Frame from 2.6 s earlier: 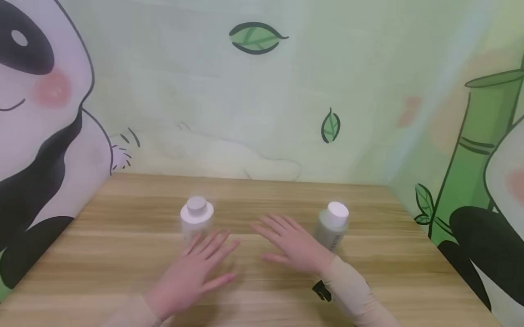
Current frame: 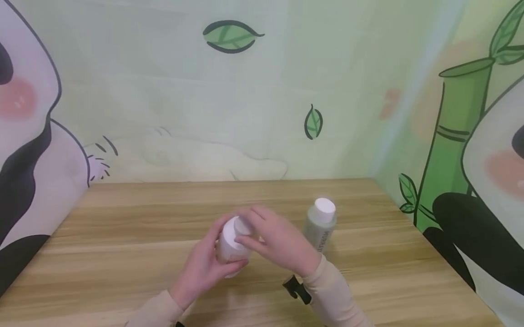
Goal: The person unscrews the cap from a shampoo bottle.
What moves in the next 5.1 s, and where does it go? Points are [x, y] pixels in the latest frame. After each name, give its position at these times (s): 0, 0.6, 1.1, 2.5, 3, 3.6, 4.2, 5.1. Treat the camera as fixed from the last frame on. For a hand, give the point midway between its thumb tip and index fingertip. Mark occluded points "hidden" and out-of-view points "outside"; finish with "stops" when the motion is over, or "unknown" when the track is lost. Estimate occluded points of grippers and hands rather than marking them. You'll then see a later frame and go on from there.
white shampoo bottle: [232, 247] [232, 254] [231, 254] [230, 260] stops
silver-grey bottle cap: [242, 227] [244, 233] [243, 235] [244, 244] [242, 239] [241, 241] [242, 240] [239, 236]
left hand: [240, 232] [240, 239] [237, 242] [236, 248] stops
right hand: [234, 222] [238, 229] [235, 232] [238, 239] [237, 235] [237, 237] [237, 235] [238, 231]

